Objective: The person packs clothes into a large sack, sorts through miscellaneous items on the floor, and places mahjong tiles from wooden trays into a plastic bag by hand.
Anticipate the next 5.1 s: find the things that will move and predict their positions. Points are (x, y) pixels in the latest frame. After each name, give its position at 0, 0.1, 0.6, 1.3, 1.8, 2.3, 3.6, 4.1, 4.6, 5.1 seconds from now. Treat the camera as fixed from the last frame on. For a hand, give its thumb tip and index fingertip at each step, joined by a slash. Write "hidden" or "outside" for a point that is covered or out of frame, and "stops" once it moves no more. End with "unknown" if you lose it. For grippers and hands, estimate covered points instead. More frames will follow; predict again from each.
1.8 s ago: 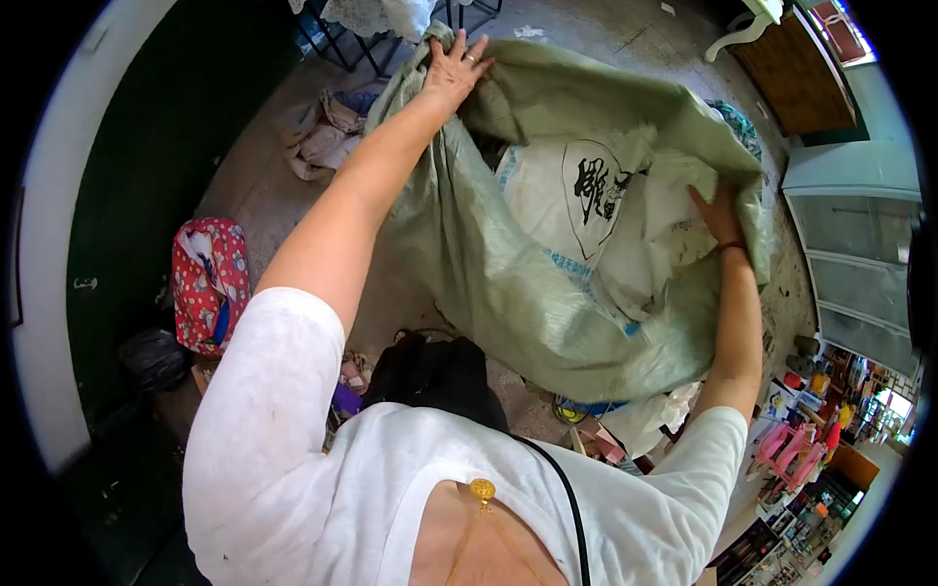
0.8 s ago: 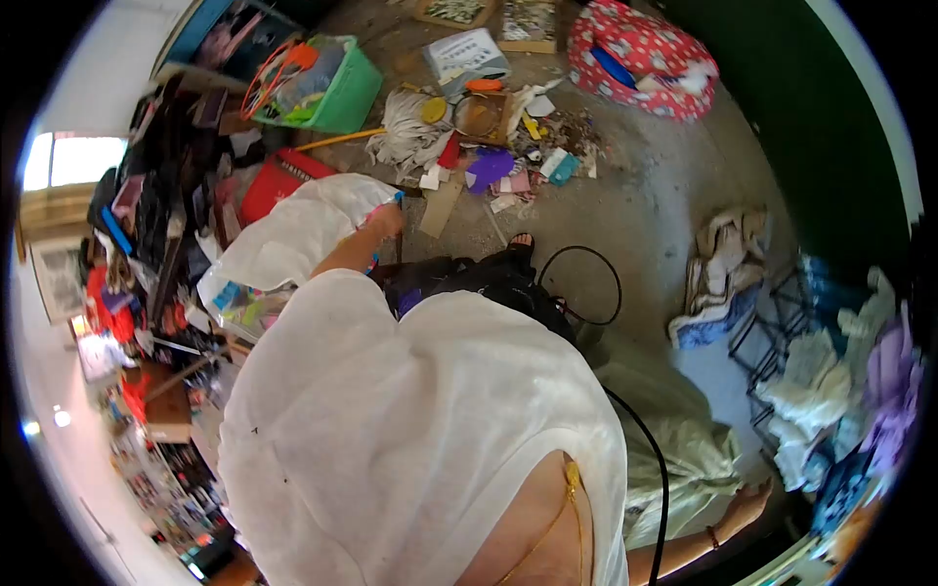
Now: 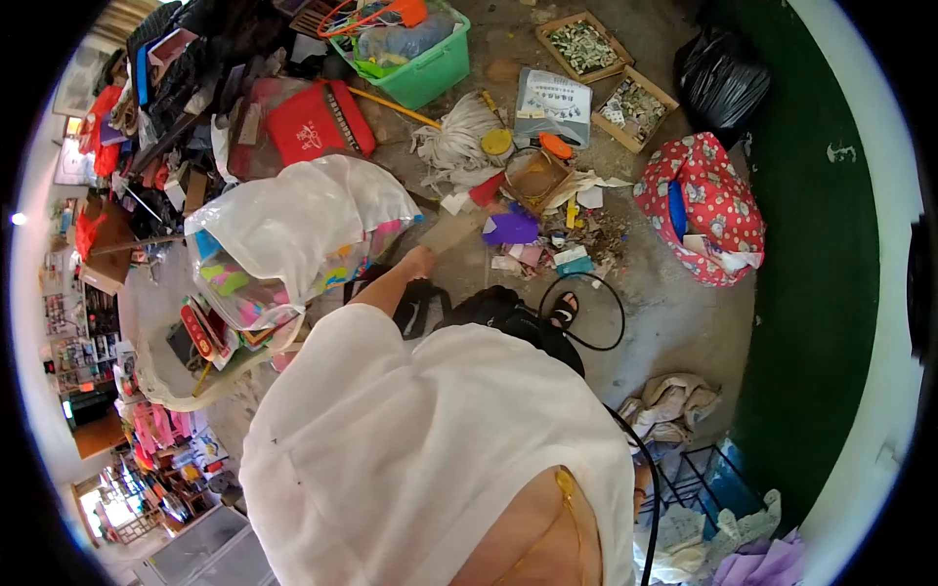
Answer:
translucent printed plastic bag: (553, 108) (553, 108) (553, 108) (553, 108) (553, 108) (553, 108) (556, 114) (551, 92) (591, 67) (592, 68)
left hand: (427, 268)/(425, 269) (430, 272)/(431, 269) (453, 317)/(451, 314) (452, 369)/(454, 370) (432, 286)/(434, 289) (467, 173)/(470, 180) (579, 293)/(583, 303) (553, 267)/(556, 273) (585, 83)/(572, 71) (575, 77)/(570, 70)
right hand: (626, 461)/(629, 459) (637, 445)/(639, 443) (682, 317)/(681, 315) (675, 254)/(669, 255) (661, 281)/(659, 280) (664, 223)/(662, 224) (582, 133)/(584, 136) (573, 105)/(578, 109) (604, 53)/(601, 56) (648, 35)/(644, 44)

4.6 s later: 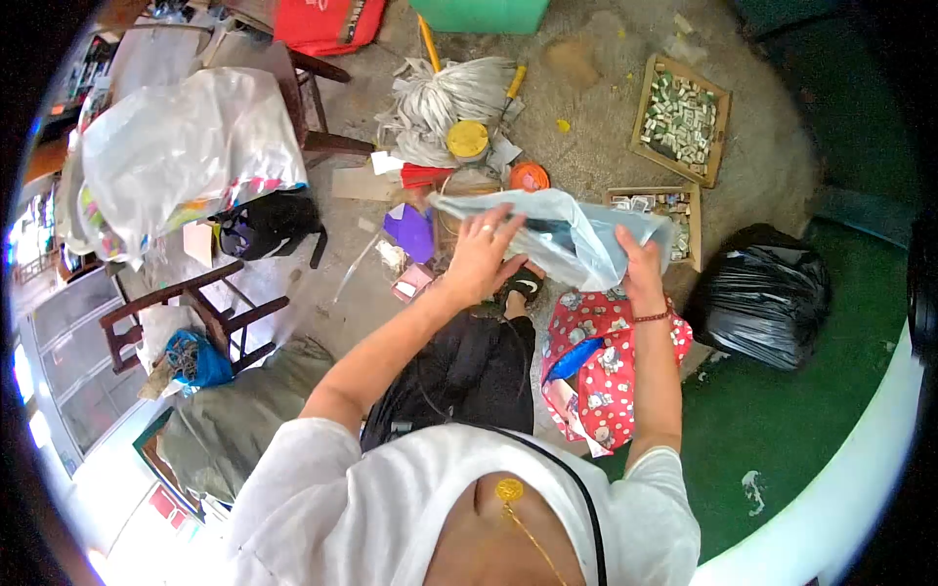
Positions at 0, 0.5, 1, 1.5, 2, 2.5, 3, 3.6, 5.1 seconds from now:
large green woven sack: (242, 425) (242, 425) (242, 425) (242, 425) (242, 425) (242, 425) (242, 425) (242, 425) (231, 455)
translucent printed plastic bag: (564, 237) (446, 352) (377, 325) (321, 349) (450, 261) (587, 336) (307, 415) hidden (197, 441)
black X-ray film: (550, 230) (424, 334) (217, 407) (184, 397) (237, 450) (252, 486) (193, 539) (192, 494) (194, 455)
left hand: (517, 258)/(519, 224) (385, 345)/(392, 323) (220, 426)/(225, 403) (201, 414)/(208, 399) (224, 456)/(239, 449) (229, 480)/(239, 472) (189, 539)/(193, 528) (186, 497)/(189, 483) (196, 463)/(198, 462)
right hand: (621, 229)/(618, 222) (668, 348)/(646, 343) (582, 317)/(578, 277) (577, 373)/(578, 314) (687, 300)/(685, 293) (519, 331)/(538, 311) (218, 417)/(228, 415) (175, 446)/(180, 445) (156, 457)/(154, 453)

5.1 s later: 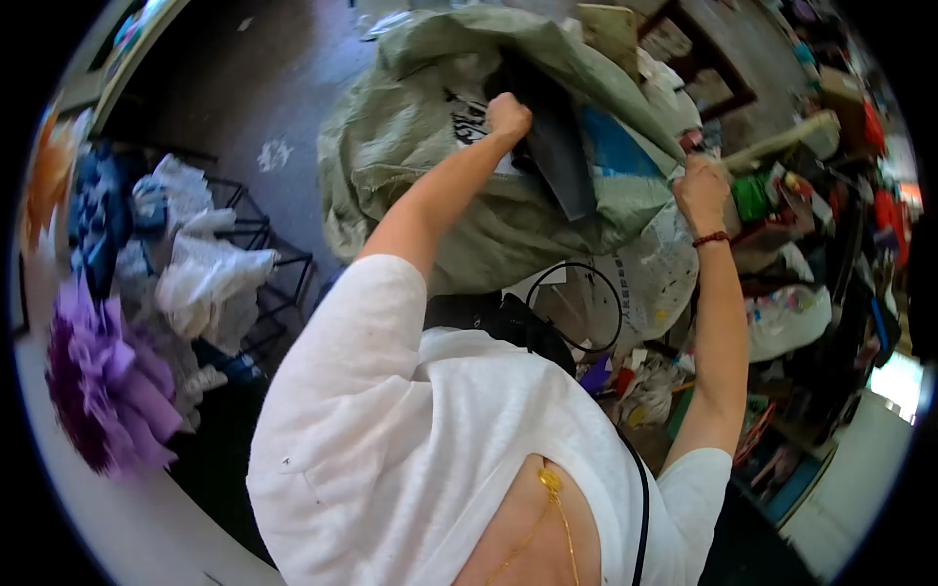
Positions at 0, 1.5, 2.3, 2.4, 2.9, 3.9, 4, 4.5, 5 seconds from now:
large green woven sack: (484, 168) (348, 33) stops
translucent printed plastic bag: (638, 286) (501, 507) hidden hidden hidden hidden hidden (650, 572) (677, 559)
black X-ray film: (554, 135) (641, 249) hidden hidden hidden hidden hidden hidden hidden
left hand: (524, 106)/(513, 103) (646, 323)/(643, 312) (628, 453)/(624, 455) (626, 462)/(620, 464) (635, 519)/(632, 517) (674, 510)/(669, 511) (681, 521)/(677, 522) (686, 530)/(684, 529) (692, 530)/(691, 528)
right hand: (687, 175)/(689, 168) (484, 544)/(476, 541) (524, 489)/(520, 488) (531, 501)/(527, 498) (552, 546)/(548, 543) (617, 571)/(617, 569) (624, 571)/(625, 569) (652, 571)/(653, 570) (691, 555)/(688, 553)

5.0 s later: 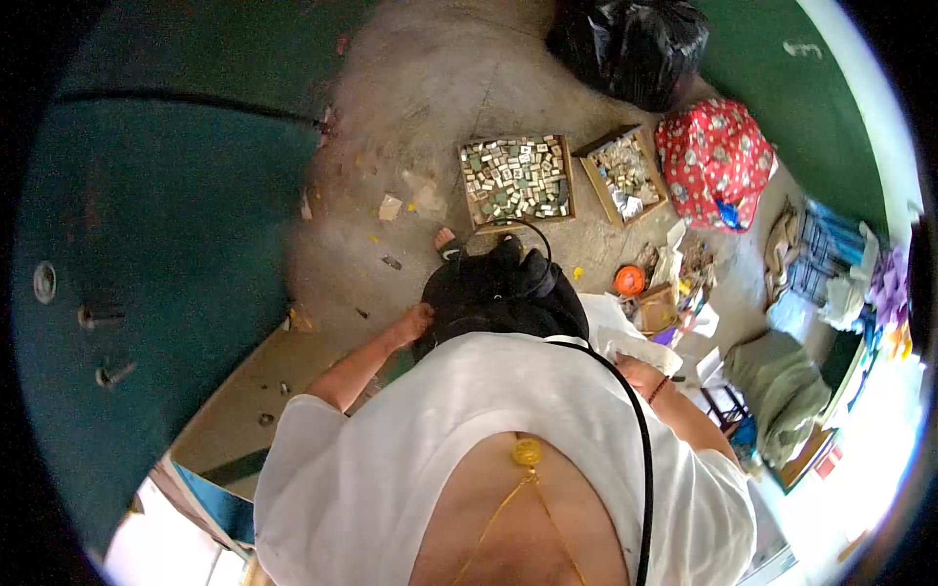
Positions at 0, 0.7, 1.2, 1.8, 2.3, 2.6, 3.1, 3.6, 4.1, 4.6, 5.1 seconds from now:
translucent printed plastic bag: (623, 334) (560, 344) (515, 317) (512, 251) (520, 228) (543, 202) (559, 205) (554, 211) (550, 198) (541, 185) (535, 187)
wooden tray of green and white mahjong tiles: (516, 180) (516, 180) (516, 180) (521, 177) (521, 161) (524, 120) (530, 129) stops
left hand: (430, 315)/(432, 314) (405, 270)/(410, 268) (377, 172)/(378, 174) (493, 144)/(491, 135) (504, 121)/(507, 112) (528, 75)/(526, 70) (537, 171)/(536, 163) (534, 191)/(533, 191) (550, 190)/(557, 168) (559, 168)/(562, 167) (555, 177)/(549, 178)
right hand: (605, 380)/(600, 365) (554, 386)/(555, 378) (540, 306)/(547, 316) (531, 220)/(533, 227) (530, 203)/(530, 205) (558, 162)/(559, 161) (631, 215)/(630, 213) (561, 205)/(570, 205) (564, 186)/(558, 185) (566, 187)/(562, 183) (569, 200)/(568, 197)

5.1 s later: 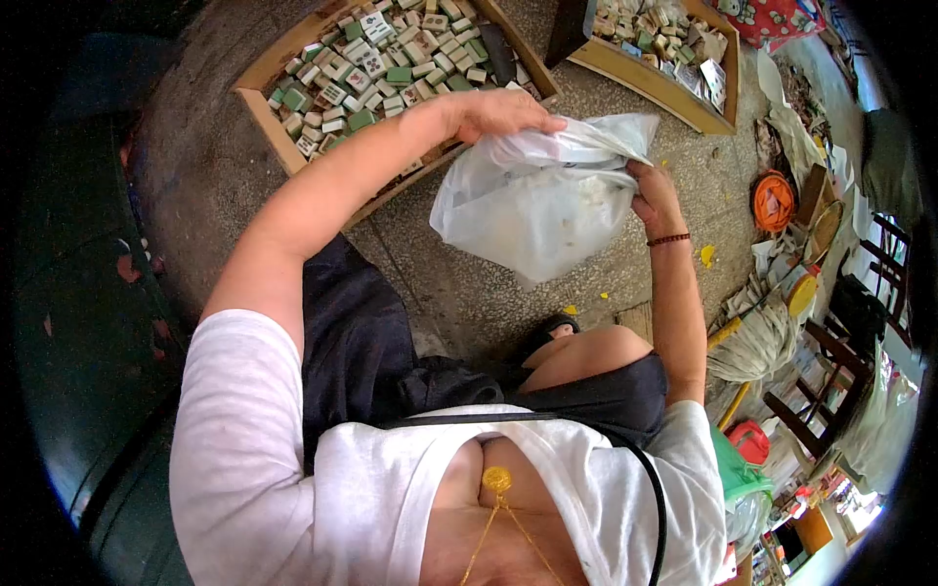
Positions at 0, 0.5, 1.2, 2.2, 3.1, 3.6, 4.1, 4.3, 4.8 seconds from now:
translucent printed plastic bag: (539, 193) (558, 169) (551, 138) (561, 167) (535, 213) (539, 208) stops
left hand: (566, 137)/(554, 153) (578, 154)/(571, 144) (536, 150)/(548, 95) (525, 130)/(520, 135) (484, 213)/(497, 189) (442, 120)/(429, 78) (413, 162)/(405, 110) (416, 154)/(408, 102) (410, 145)/(406, 104)
right hand: (628, 157)/(618, 150) (639, 137)/(612, 133) (599, 171)/(570, 159) (656, 167)/(664, 164) (568, 242)/(562, 227) (526, 154)/(528, 142) (441, 135)/(431, 91) (441, 117)/(425, 78) (438, 127)/(426, 93)

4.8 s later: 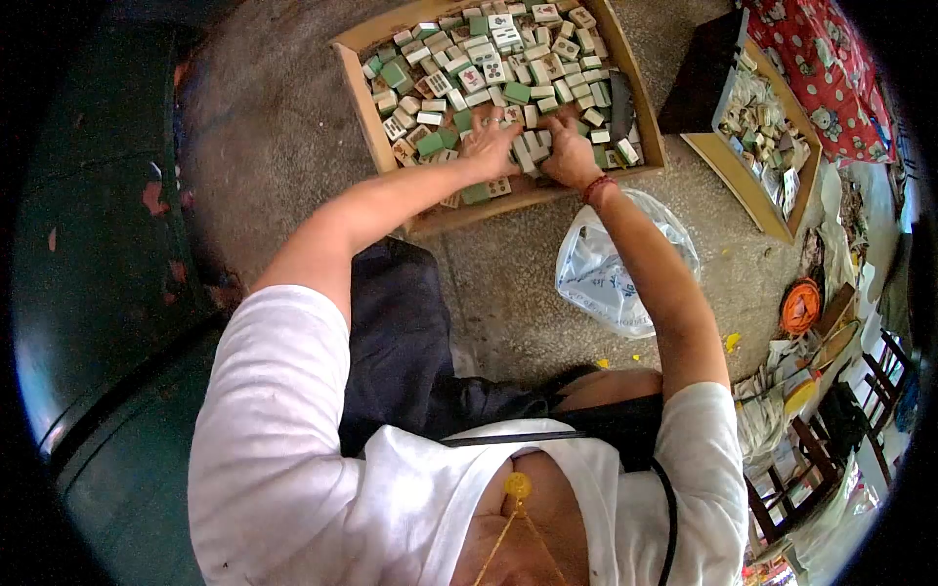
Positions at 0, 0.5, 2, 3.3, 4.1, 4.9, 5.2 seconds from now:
translucent printed plastic bag: (613, 267) (613, 267) (613, 267) (613, 267) (640, 277) (642, 276) (683, 293)
dark flat scrap: (621, 104) (621, 104) (621, 104) (621, 104) (621, 104) (604, 137) (652, 247)
handful of mahjong tiles: (538, 151) (579, 166) (616, 270) hidden hidden hidden hidden
handful of mahjong tiles: hidden hidden (575, 135) (652, 248) hidden hidden hidden
handful of mahjong tiles: hidden hidden (476, 180) (511, 169) (631, 279) (637, 275) hidden
left hand: (512, 170)/(518, 124) (518, 165)/(518, 133) (479, 203)/(491, 151) (511, 182)/(540, 149) (655, 293)/(675, 252) (609, 100)/(611, 104) (654, 220)/(653, 225)
right hand: (544, 161)/(543, 121) (568, 173)/(558, 147) (554, 157)/(559, 119) (651, 241)/(643, 210) (722, 291)/(722, 290) (700, 284)/(711, 275) (689, 280)/(706, 252)

